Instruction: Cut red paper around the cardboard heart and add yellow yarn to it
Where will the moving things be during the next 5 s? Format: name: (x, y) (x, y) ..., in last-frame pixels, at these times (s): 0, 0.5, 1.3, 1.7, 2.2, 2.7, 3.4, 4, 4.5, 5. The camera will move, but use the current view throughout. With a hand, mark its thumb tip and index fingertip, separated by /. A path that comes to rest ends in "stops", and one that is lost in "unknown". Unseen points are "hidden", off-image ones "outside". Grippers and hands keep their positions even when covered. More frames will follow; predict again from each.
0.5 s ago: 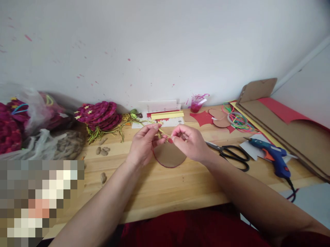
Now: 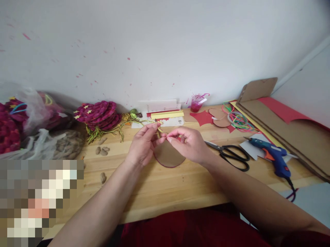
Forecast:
yellow yarn strands: (160, 132) (160, 134) (158, 132) (156, 131) (159, 131) (160, 131) (162, 132) (156, 132) (168, 132) (173, 134)
left hand: (160, 124)/(158, 125) (164, 126)/(161, 127) (159, 124)/(157, 124) (157, 123)/(156, 123) (160, 124)/(158, 124) (158, 124)/(157, 126) (165, 129)/(165, 131) (152, 122)/(153, 122) (168, 132)/(169, 132) (174, 137)/(173, 138)
right hand: (169, 138)/(167, 139) (171, 139)/(170, 142) (170, 137)/(170, 140) (167, 138)/(165, 139) (171, 135)/(169, 130) (170, 139)/(171, 140) (166, 143)/(169, 146) (166, 156)/(171, 156) (164, 140)/(160, 145) (172, 128)/(173, 134)

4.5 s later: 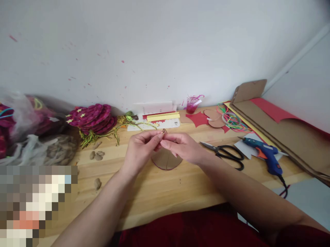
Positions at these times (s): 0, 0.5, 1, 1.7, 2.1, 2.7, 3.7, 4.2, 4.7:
yellow yarn strands: (164, 134) (169, 136) (168, 144) (170, 135) (169, 137) (160, 133) (167, 137) (167, 134) (167, 133)
left hand: (165, 134)/(165, 134) (170, 139)/(170, 140) (160, 131)/(161, 125) (172, 139)/(170, 137) (168, 137)/(168, 138) (163, 132)/(160, 133) (171, 138)/(169, 140) (170, 136)/(170, 138) (169, 137)/(168, 137)
right hand: (161, 142)/(156, 148) (168, 130)/(170, 136) (166, 135)/(171, 140) (170, 131)/(171, 136) (170, 129)/(166, 134) (165, 138)/(164, 137) (168, 133)/(167, 132) (169, 132)/(168, 131) (170, 130)/(170, 129)

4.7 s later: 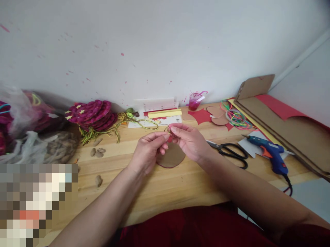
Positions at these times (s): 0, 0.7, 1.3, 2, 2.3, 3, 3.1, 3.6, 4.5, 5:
yellow yarn strands: (169, 131) (162, 139) (161, 138) (161, 137) (161, 137) (169, 135) (170, 135) (167, 131) (169, 134) (168, 135)
left hand: (171, 134)/(169, 135) (163, 130)/(162, 132) (164, 130)/(163, 131) (164, 130)/(163, 131) (164, 130)/(162, 131) (170, 135)/(168, 137) (171, 135)/(169, 138) (169, 134)/(167, 135) (171, 136)/(170, 133) (171, 136)/(169, 137)
right hand: (171, 128)/(171, 126) (161, 145)/(159, 142) (159, 147)/(165, 146) (160, 150)/(165, 149) (160, 154)/(164, 151) (166, 132)/(167, 133) (167, 131)/(170, 133) (170, 125)/(172, 132) (168, 131)/(171, 133) (167, 132)/(170, 134)

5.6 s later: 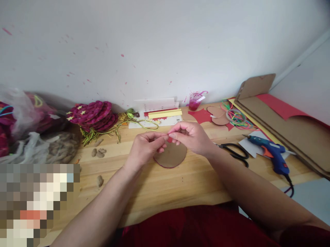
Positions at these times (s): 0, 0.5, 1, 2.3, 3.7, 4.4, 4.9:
yellow yarn strands: (168, 135) (169, 135) (168, 135) (162, 132) (164, 129) (165, 132) (164, 134)
left hand: (171, 136)/(169, 137) (171, 137)/(171, 136) (170, 137)/(168, 137) (164, 129)/(162, 130) (158, 129)/(158, 132) (164, 132)/(163, 135) (167, 134)/(165, 137)
right hand: (169, 134)/(169, 135) (172, 131)/(171, 136) (173, 130)/(171, 132) (160, 145)/(164, 147) (160, 143)/(165, 147) (161, 141)/(163, 140) (169, 136)/(163, 129)

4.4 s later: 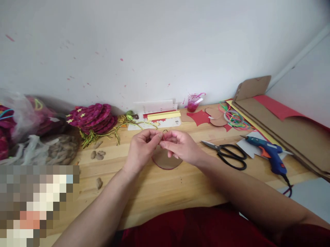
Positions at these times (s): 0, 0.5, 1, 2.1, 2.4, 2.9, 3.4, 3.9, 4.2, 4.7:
yellow yarn strands: (163, 134) (163, 135) (162, 136) (163, 134) (163, 134) (161, 136) (162, 138) (162, 139) (167, 142) (164, 134)
left hand: (163, 133)/(162, 136) (165, 135)/(163, 138) (167, 138)/(165, 140) (163, 134)/(163, 135) (160, 135)/(161, 134) (161, 136)/(161, 136) (163, 139)/(166, 138) (163, 141)/(166, 140) (166, 145)/(168, 145) (162, 135)/(161, 135)
right hand: (159, 142)/(162, 141) (168, 138)/(161, 131) (167, 136)/(163, 137) (161, 139)/(163, 141) (166, 140)/(166, 141) (168, 139)/(166, 139) (168, 135)/(168, 138) (167, 136)/(168, 138) (170, 137)/(171, 138) (161, 143)/(167, 145)

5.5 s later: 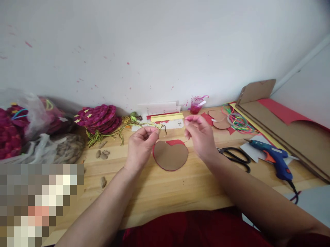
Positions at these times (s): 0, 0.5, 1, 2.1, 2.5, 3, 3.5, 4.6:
yellow yarn strands: (162, 128) (165, 135) (167, 139) (165, 136) (165, 143) (167, 146) (167, 136) (170, 140)
left hand: (159, 130)/(158, 131) (165, 135)/(163, 136) (162, 140)/(165, 140) (160, 138)/(162, 139) (164, 143)/(167, 144) (168, 146)/(172, 148) (163, 137)/(163, 137) (168, 142)/(168, 141)
right hand: (181, 123)/(182, 124) (167, 138)/(167, 136) (172, 140)/(171, 144) (165, 144)/(167, 148) (172, 139)/(169, 142) (170, 136)/(172, 138) (165, 144)/(170, 145) (168, 145)/(171, 144)

